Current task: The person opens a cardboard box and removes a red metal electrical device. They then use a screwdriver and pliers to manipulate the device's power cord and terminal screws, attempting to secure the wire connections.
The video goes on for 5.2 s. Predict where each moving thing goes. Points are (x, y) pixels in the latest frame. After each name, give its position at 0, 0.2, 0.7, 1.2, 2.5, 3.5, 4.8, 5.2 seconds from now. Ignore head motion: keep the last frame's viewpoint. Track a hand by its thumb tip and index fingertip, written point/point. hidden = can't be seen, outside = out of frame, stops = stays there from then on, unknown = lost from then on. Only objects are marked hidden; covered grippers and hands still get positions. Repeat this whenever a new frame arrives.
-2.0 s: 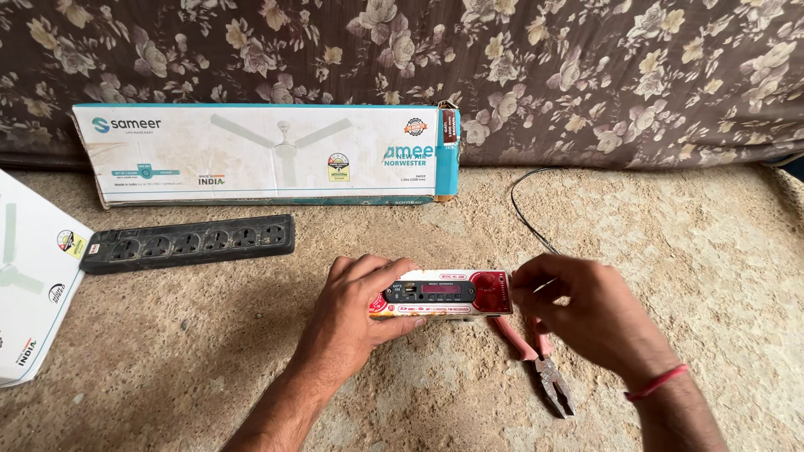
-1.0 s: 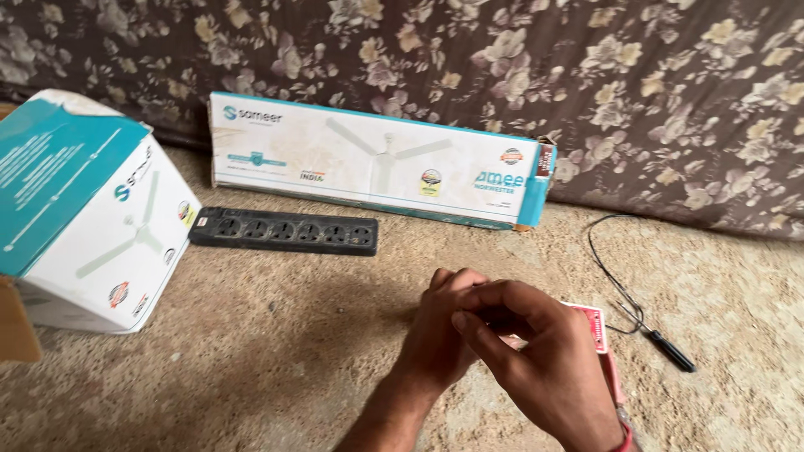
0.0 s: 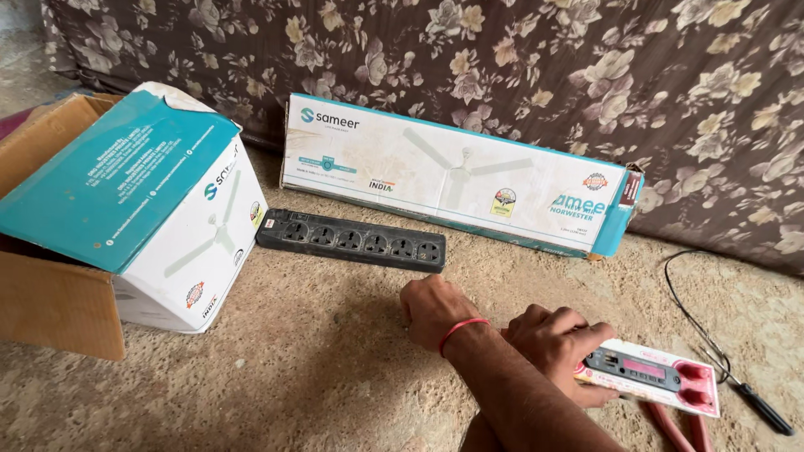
red and white metal electrical device: (644, 374) (642, 375) (655, 376) (676, 395) (648, 367) (649, 392) (625, 373) (610, 370)
black-handled screwdriver: (744, 392) (744, 392) (744, 392) hidden outside (700, 341) (660, 327) (639, 322)
left hand: (605, 398)/(606, 343) (603, 399)/(606, 343) (621, 400)/(624, 336) (643, 419)/(643, 349) (644, 398)/(591, 332) (653, 425)/(619, 363) (649, 417)/(606, 360) (638, 419)/(599, 357)
right hand: (425, 321)/(415, 322) (425, 327)/(416, 323) (450, 278)/(448, 266) (800, 379)/(784, 353) outside (714, 348)/(783, 312) (693, 313)/(717, 288) (675, 305)/(685, 285)

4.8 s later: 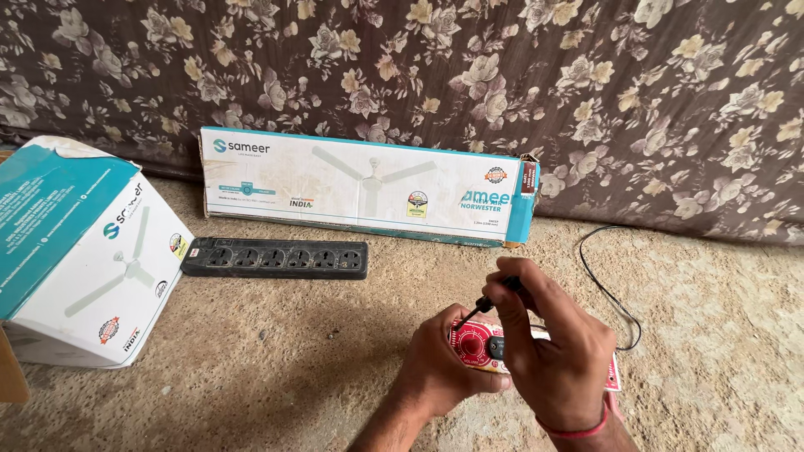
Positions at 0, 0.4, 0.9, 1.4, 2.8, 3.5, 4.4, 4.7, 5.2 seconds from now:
red and white metal electrical device: (492, 348) (483, 347) (516, 341) (494, 347) (480, 343) (499, 344) (502, 345) (487, 344) (490, 343)
left hand: (509, 383)/(481, 339) (503, 387)/(477, 338) (500, 373)/(478, 341) (511, 387)/(487, 335) (506, 372)/(486, 334) (515, 383)/(488, 336) (513, 381)/(490, 336) (517, 381)/(492, 327) (515, 379)/(488, 336)
right hand: (495, 287)/(506, 263) (489, 282)/(489, 265) (457, 313)/(450, 285) (471, 289)/(461, 267) (459, 307)/(471, 277) (499, 291)/(500, 250) (494, 289)/(497, 248) (466, 307)/(482, 259) (481, 297)/(481, 271)

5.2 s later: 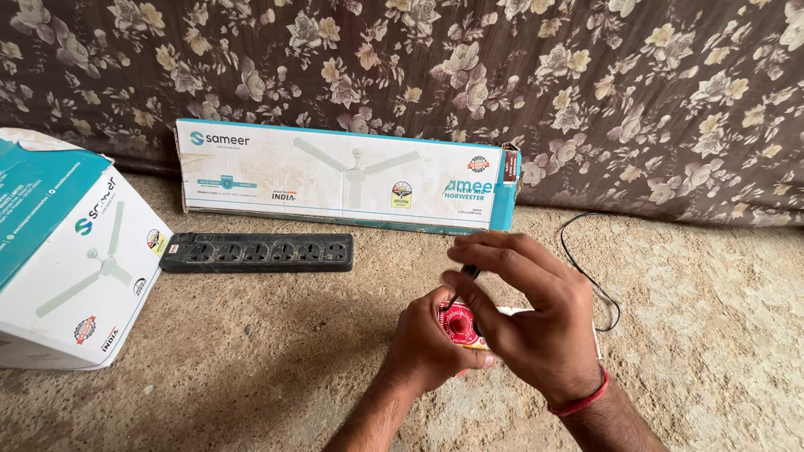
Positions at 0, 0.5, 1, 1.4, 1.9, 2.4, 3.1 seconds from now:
red and white metal electrical device: (470, 326) (473, 329) (518, 332) (517, 331) (510, 332) (505, 333) (497, 332)
black-handled screwdriver: (467, 275) (462, 283) (585, 247) (576, 283) (562, 295) (556, 296) (551, 295)
small metal screw: (443, 309) (444, 310) (444, 306) (444, 306) (444, 306) (448, 309) (378, 267)
left hand: (495, 360)/(469, 320) (495, 362)/(468, 317) (494, 362)/(470, 319) (495, 362)/(471, 320) (476, 365)/(444, 274) (454, 316)/(457, 305) (404, 278)/(404, 275)
right hand: (458, 280)/(458, 254) (463, 279)/(448, 243) (619, 230)/(640, 224) (589, 305)/(592, 288) (563, 313)/(563, 295) (559, 314)/(560, 289) (552, 313)/(557, 286)

